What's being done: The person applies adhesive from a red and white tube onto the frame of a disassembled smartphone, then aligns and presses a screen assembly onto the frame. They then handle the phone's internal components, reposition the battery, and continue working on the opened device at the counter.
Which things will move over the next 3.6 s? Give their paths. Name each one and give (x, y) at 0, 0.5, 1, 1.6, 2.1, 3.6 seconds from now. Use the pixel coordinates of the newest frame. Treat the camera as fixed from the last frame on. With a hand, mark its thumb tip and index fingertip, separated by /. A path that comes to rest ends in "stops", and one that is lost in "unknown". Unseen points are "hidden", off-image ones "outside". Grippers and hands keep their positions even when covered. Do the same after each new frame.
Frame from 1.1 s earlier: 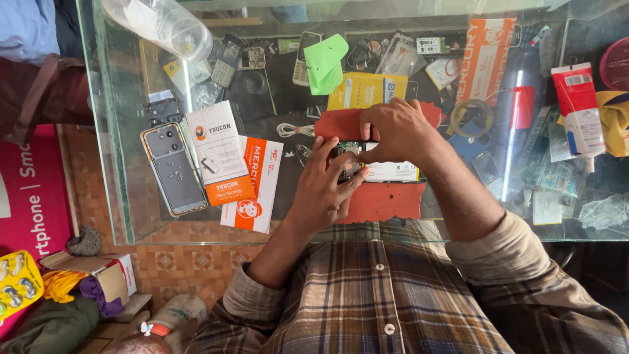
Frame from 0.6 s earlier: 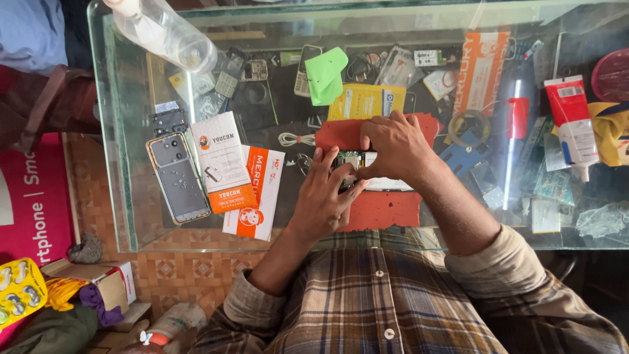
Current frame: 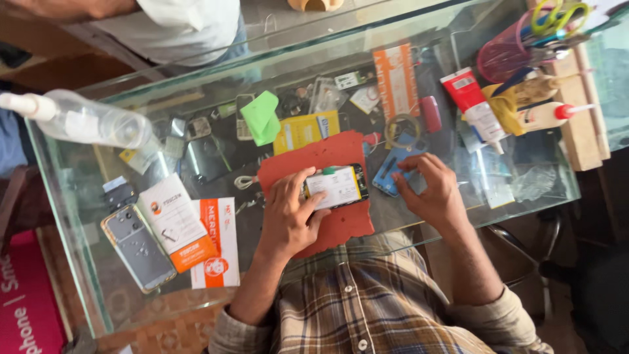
left hand: (327, 210)/(322, 192) (331, 204)/(323, 189) (323, 174)/(318, 151) (320, 179)/(316, 156) (323, 188)/(331, 174) (336, 158)/(332, 158)
right hand: (395, 176)/(401, 163) (355, 190)/(360, 163) (355, 190)/(361, 164) (362, 179)/(363, 151) (358, 170)/(349, 162) (612, 9)/(622, 1)

